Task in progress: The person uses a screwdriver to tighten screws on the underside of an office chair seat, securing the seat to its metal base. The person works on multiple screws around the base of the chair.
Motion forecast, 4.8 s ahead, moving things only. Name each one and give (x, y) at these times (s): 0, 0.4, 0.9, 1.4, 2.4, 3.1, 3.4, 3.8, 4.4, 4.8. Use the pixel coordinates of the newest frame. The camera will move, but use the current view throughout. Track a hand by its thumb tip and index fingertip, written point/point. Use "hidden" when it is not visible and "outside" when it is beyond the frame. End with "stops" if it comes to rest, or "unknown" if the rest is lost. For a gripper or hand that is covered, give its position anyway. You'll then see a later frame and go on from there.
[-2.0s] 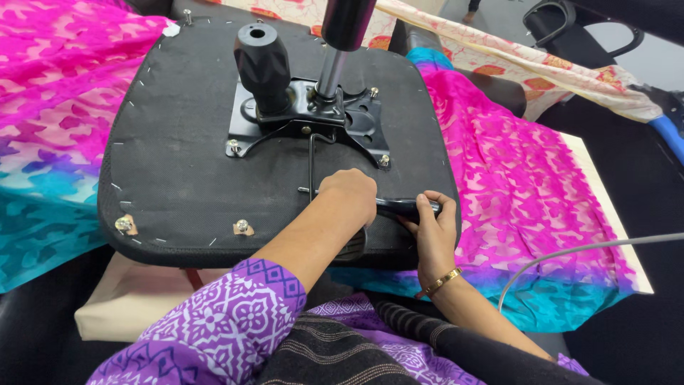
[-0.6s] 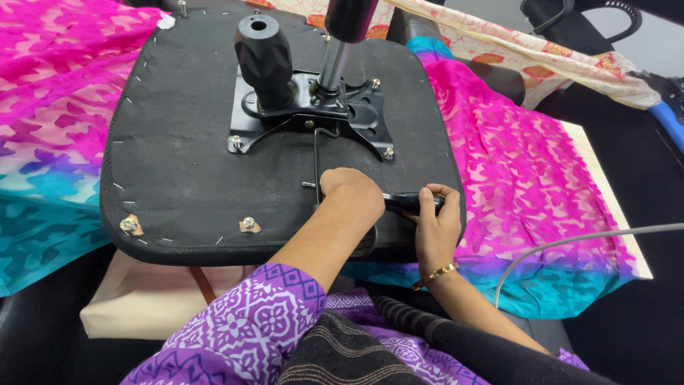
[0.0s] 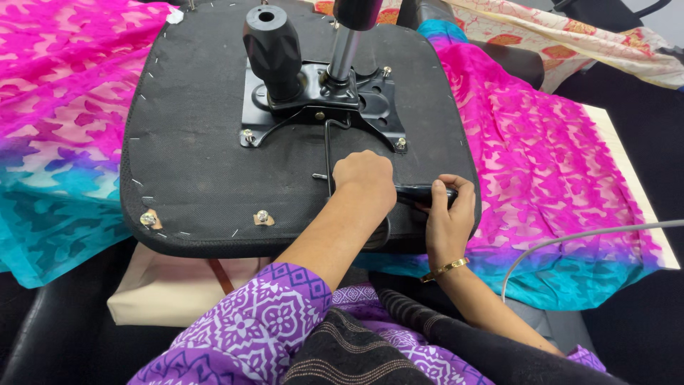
black-handled screwdriver: (410, 192) (416, 190) (488, 188) (455, 182) (448, 183) (431, 170) (444, 157) (438, 164) (434, 167) (439, 160)
left hand: (379, 194)/(374, 190) (373, 198)/(374, 190) (360, 216)/(358, 217) (359, 221)/(362, 220) (373, 212)/(376, 209) (380, 211)/(375, 210) (384, 218)/(378, 214) (387, 222)/(381, 220) (384, 224)/(380, 220) (389, 220)/(380, 216)
right hand: (438, 181)/(441, 180) (449, 178)/(472, 173) (553, 149)/(567, 144) (488, 147)/(509, 141) (479, 146)/(505, 138) (442, 132)/(471, 117) (486, 145)/(492, 101) (449, 124)/(497, 103) (444, 143)/(499, 112) (470, 150)/(499, 101)

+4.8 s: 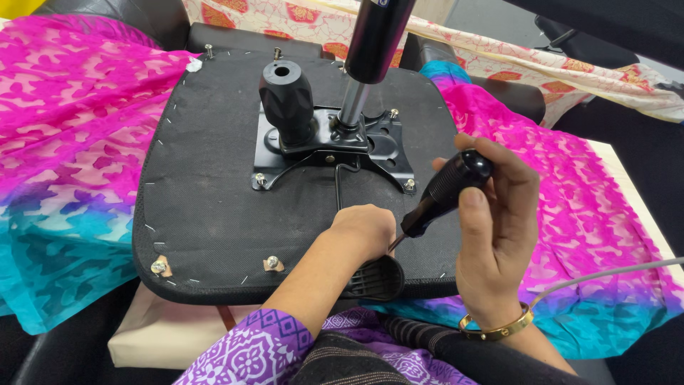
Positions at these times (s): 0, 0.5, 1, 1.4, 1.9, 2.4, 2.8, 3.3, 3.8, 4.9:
black-handled screwdriver: (433, 203) (435, 208) (431, 200) (436, 206) (430, 214) (428, 211) (423, 207) (419, 207) (426, 202) (418, 195)
left hand: (392, 253)/(383, 249) (390, 253)/(385, 252) (392, 249)/(386, 249) (389, 251)/(388, 252) (388, 252)/(386, 253) (390, 254)/(387, 253) (392, 249)/(388, 249) (390, 253)/(386, 248) (412, 263)/(395, 234) (409, 227)/(404, 209)
right hand: (461, 194)/(485, 151) (465, 194)/(500, 164) (468, 191)/(467, 159) (453, 179)/(480, 165) (448, 178)/(478, 163) (442, 181)/(474, 158) (439, 182)/(464, 160) (435, 178)/(466, 158) (441, 175)/(462, 158) (434, 192)/(458, 152)

